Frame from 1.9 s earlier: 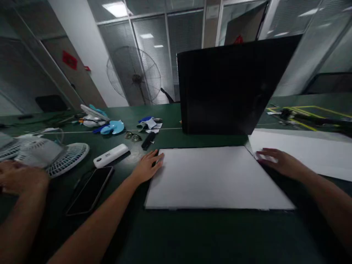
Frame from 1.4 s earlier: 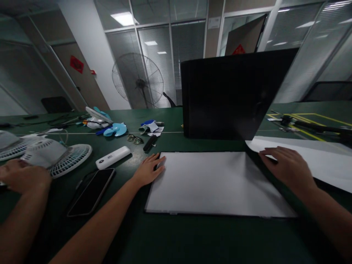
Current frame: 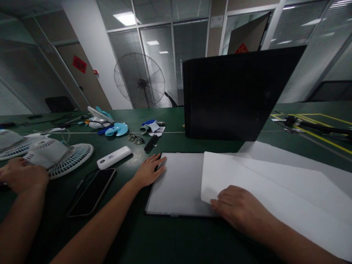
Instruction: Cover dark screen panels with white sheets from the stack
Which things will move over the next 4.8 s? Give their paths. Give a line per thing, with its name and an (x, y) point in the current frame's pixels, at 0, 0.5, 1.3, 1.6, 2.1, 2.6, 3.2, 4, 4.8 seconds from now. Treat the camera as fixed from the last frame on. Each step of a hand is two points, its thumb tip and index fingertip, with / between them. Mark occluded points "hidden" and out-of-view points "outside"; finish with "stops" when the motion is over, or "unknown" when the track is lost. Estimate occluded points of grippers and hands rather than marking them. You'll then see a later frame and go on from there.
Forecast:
opaque white sheet: (278, 194) (256, 191) (220, 185) (216, 185) stops
translucent white sheet: (313, 166) (313, 166) (313, 166) (313, 166) (296, 182) (224, 187) (226, 188) (226, 192) (217, 184)
right hand: (218, 206)/(211, 206) (212, 217)/(205, 196) (207, 240)/(193, 202) (240, 171)/(243, 158) (252, 182)/(246, 181) (211, 230)/(195, 218) (204, 225)/(195, 195) (208, 236)/(196, 194) (211, 226)/(198, 194)

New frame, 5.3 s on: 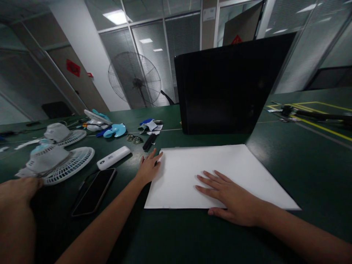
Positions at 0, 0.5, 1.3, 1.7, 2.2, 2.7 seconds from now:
dark screen panel: hidden hidden hidden hidden (213, 195) (220, 186)
opaque white sheet: (212, 176) (212, 176) (211, 175) (211, 175) (213, 168) (215, 165)
translucent white sheet: (212, 176) (212, 176) (211, 175) (211, 175) (213, 168) (215, 165)
right hand: (211, 215)/(196, 187) (209, 215)/(195, 186) (211, 214)/(197, 185) (211, 209)/(206, 206) (229, 203)/(217, 196) (228, 192)/(220, 190)

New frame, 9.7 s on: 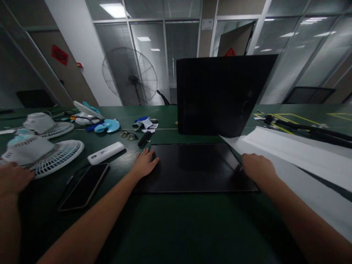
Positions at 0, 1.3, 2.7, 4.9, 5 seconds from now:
opaque white sheet: (305, 154) (305, 154) (305, 154) (293, 160) (292, 159)
greyish white film sheet: hidden hidden (316, 194) (195, 168) (195, 168)

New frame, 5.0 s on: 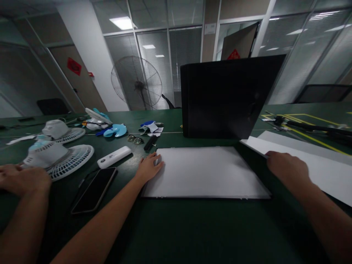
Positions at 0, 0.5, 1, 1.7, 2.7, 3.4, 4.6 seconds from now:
opaque white sheet: (308, 164) (251, 175) (216, 173) (202, 171) stops
translucent white sheet: (308, 146) (308, 146) (308, 146) (308, 146) (302, 178) (203, 167) (195, 168)
right hand: (270, 160)/(267, 161) (218, 187)/(208, 185) (209, 201)/(194, 186) (260, 155)/(257, 152) (242, 165)/(241, 166) (207, 206)/(190, 200) (207, 202)/(199, 183)

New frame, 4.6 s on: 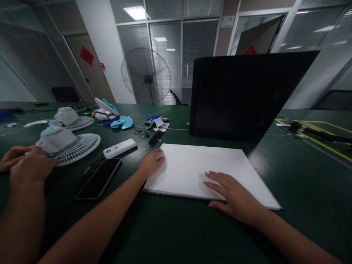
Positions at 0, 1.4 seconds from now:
opaque white sheet: (206, 172) (218, 161)
translucent white sheet: (206, 172) (216, 163)
right hand: (211, 205)/(203, 184) (246, 191)/(233, 185)

